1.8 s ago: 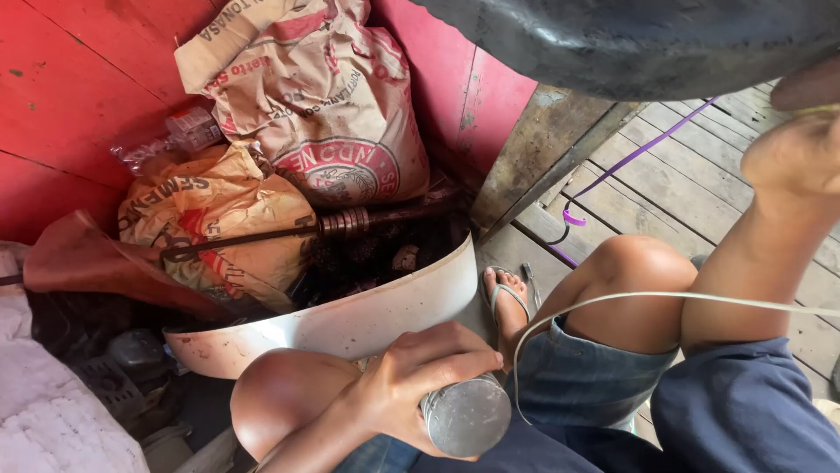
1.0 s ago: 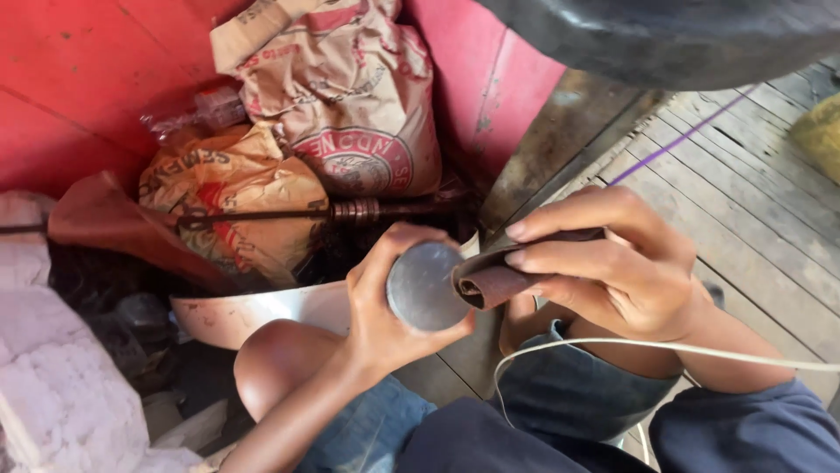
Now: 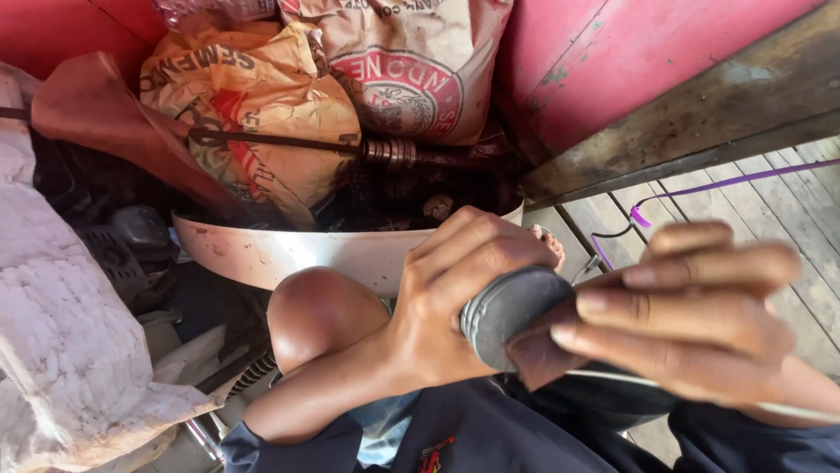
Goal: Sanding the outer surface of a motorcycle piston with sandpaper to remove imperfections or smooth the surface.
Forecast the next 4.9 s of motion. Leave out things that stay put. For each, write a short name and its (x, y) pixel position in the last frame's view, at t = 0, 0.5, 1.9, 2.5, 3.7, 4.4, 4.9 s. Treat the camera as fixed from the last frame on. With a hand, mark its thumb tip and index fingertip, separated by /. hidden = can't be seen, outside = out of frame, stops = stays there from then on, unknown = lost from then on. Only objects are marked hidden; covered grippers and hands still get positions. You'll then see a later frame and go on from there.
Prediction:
silver metal piston: (509, 313) (509, 326) (522, 330) (515, 314) (515, 283) (510, 291) (515, 296)
folded reddish-brown sandpaper: (564, 334) (584, 314) (588, 289) (579, 267) (586, 319) (580, 315) (568, 342)
left hand: (563, 335)/(556, 264) (572, 310)/(555, 274) (569, 303)/(557, 276) (566, 332)/(547, 257) (566, 297)/(549, 235) (561, 268)/(547, 243) (566, 256)/(547, 243)
right hand: (556, 344)/(560, 341) (593, 319)/(577, 335) (603, 286)/(590, 266) (593, 290)/(573, 252) (560, 375)/(550, 347) (546, 335)/(532, 330) (529, 385)/(532, 360)

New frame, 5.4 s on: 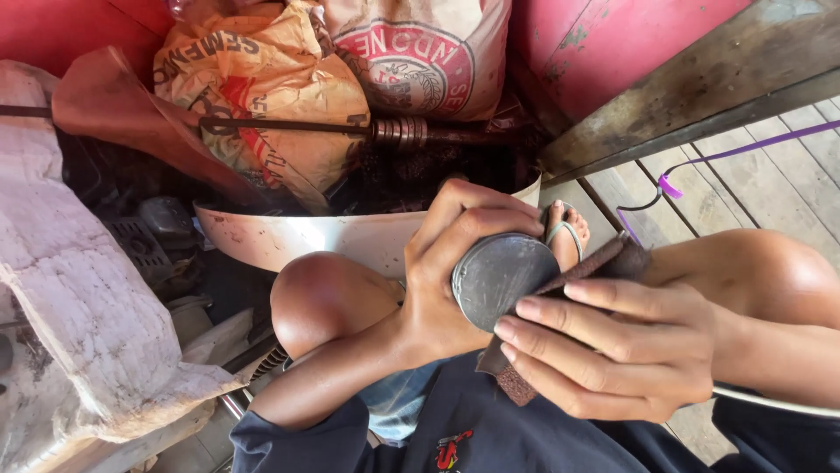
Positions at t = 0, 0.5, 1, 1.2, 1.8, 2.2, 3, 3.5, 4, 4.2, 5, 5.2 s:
silver metal piston: (504, 281) (498, 293) (499, 290) (496, 295) (496, 306) (506, 310) (508, 305) (518, 309) (503, 263) (501, 260) (513, 262) (502, 270)
folded reddish-brown sandpaper: (564, 313) (606, 251) (579, 320) (586, 300) (670, 302) (600, 222) (558, 203) (581, 211) (638, 192) (638, 185) (574, 310) (598, 268)
left hand: (555, 263)/(534, 227) (558, 271)/(530, 236) (552, 264)/(533, 233) (558, 282)/(535, 239) (558, 259)/(533, 242) (561, 285)/(542, 252) (556, 269)/(539, 245) (567, 266)/(554, 246) (505, 298)/(553, 233) (474, 294)/(554, 226) (491, 249)/(528, 187) (482, 250)/(522, 196)
right hand: (521, 340)/(514, 336) (621, 236)/(603, 235) (538, 351)/(533, 358) (534, 342)/(531, 347) (633, 344)/(631, 339) (619, 284)/(593, 272) (546, 339)/(560, 265) (615, 300)/(580, 278) (699, 241)/(662, 234) (651, 238)/(646, 223) (538, 357)/(531, 346) (529, 334)/(523, 319)

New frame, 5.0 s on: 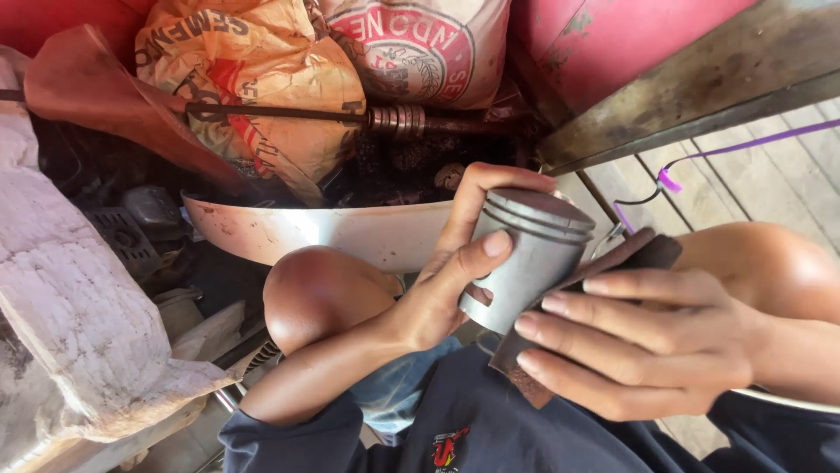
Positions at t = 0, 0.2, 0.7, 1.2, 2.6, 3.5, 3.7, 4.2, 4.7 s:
silver metal piston: (522, 260) (511, 268) (501, 266) (510, 279) (502, 274) (494, 274) (495, 272) (511, 271) (508, 265)
folded reddish-brown sandpaper: (584, 309) (610, 266) (607, 246) (562, 359) (568, 313) (544, 329) (547, 316) (548, 313) (577, 279)
left hand: (501, 246)/(538, 181) (492, 247)/(531, 191) (488, 250)/(522, 190) (479, 257)/(525, 199) (476, 262)/(516, 198) (463, 240)/(516, 201) (472, 244)/(523, 211) (491, 249)/(534, 224) (490, 235)/(532, 207)
right hand: (545, 357)/(539, 346) (537, 333)/(532, 319) (524, 338)/(515, 320) (530, 403)/(509, 406) (520, 345)/(510, 337) (499, 359)/(495, 341) (496, 350)/(494, 342) (514, 339)/(500, 333) (529, 312)/(516, 305)

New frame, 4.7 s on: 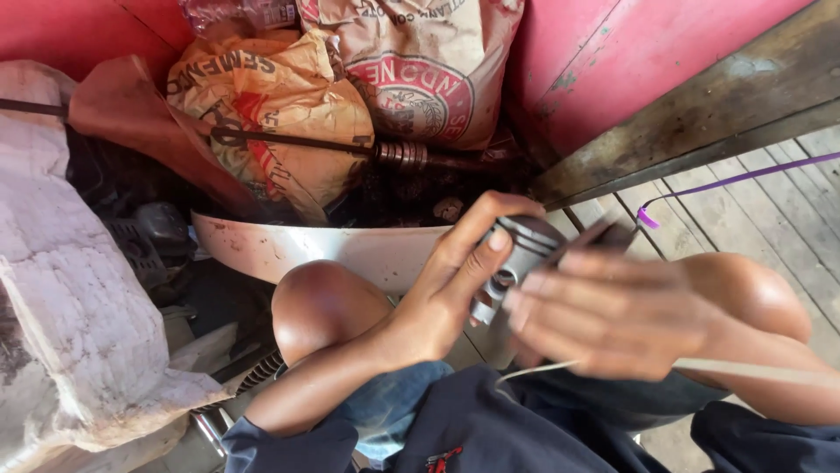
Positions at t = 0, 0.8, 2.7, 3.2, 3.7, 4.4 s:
silver metal piston: (516, 265) (511, 263) (503, 275) (498, 269) (490, 263) (489, 291)
folded reddish-brown sandpaper: (575, 282) (580, 264) (575, 273) (554, 295) (550, 293) (665, 265)
left hand: (502, 236)/(536, 218) (497, 235)/(532, 212) (486, 243)/(525, 216) (474, 236)/(516, 212) (451, 233)/(500, 198) (441, 263)/(499, 222)
right hand: (532, 313)/(521, 304) (522, 308)/(505, 311) (531, 300)/(523, 303) (509, 334)/(502, 335) (503, 352)/(505, 347) (637, 291)/(672, 273)

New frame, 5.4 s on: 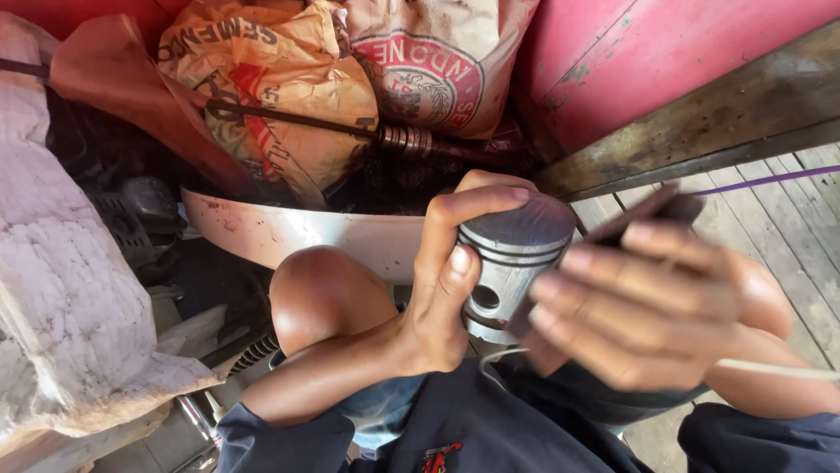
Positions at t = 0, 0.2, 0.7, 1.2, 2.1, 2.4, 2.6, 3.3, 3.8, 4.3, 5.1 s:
silver metal piston: (512, 267) (515, 270) (524, 274) (529, 277) (545, 269) (545, 270) (547, 279) (543, 260) (541, 266) (529, 267) (525, 276)
folded reddish-brown sandpaper: (610, 269) (612, 258) (612, 286) (586, 311) (584, 323) (593, 311) (636, 274) (586, 290) (581, 309) (576, 311) (602, 291)
left hand: (476, 254)/(520, 199) (480, 254)/(526, 201) (486, 255)/(533, 204) (488, 248)/(543, 209) (511, 238)/(555, 204) (513, 241)/(560, 205) (521, 248)/(565, 211) (527, 228)/(565, 206) (518, 220)/(565, 213) (501, 213)/(559, 206) (498, 223)/(553, 215)
right hand: (547, 307)/(534, 322) (532, 316)/(535, 328) (543, 314)/(540, 314) (533, 341)/(528, 330) (531, 358)/(527, 352) (545, 341)/(535, 353) (546, 334)/(561, 325) (533, 327)/(534, 324) (548, 321)/(540, 329) (539, 322)/(535, 337) (548, 331)/(545, 341)

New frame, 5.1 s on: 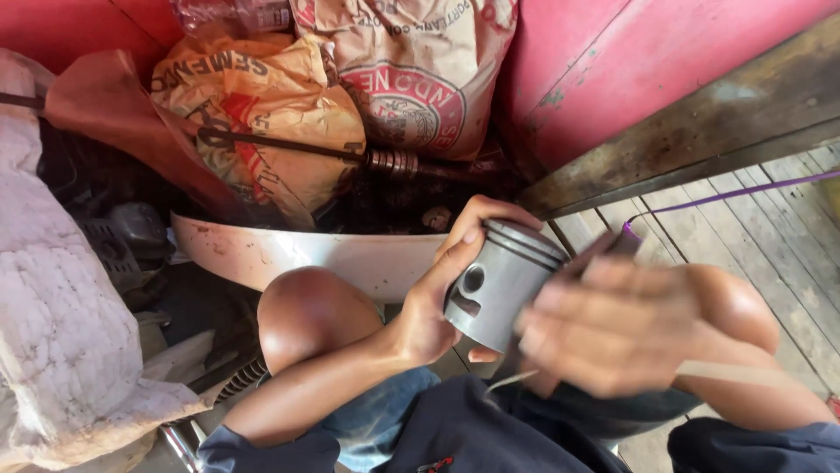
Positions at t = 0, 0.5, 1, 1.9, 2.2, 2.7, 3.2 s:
silver metal piston: (503, 282) (506, 284) (507, 281) (521, 289) (529, 289) (531, 277) (523, 287)
folded reddish-brown sandpaper: (577, 296) (600, 273) (611, 263) (720, 195) (649, 260) (617, 296) (610, 280)
left hand: (474, 232)/(527, 224) (478, 230)/(532, 223) (482, 218)/(536, 218) (485, 230)/(544, 221) (492, 256)/(557, 219) (542, 406)/(541, 200) (476, 404)/(542, 210)
right hand: (528, 336)/(525, 346) (542, 338)/(546, 313) (552, 307)/(558, 303) (676, 208)/(682, 185) (619, 305)/(645, 277) (566, 352)/(578, 346) (558, 342)/(557, 342)

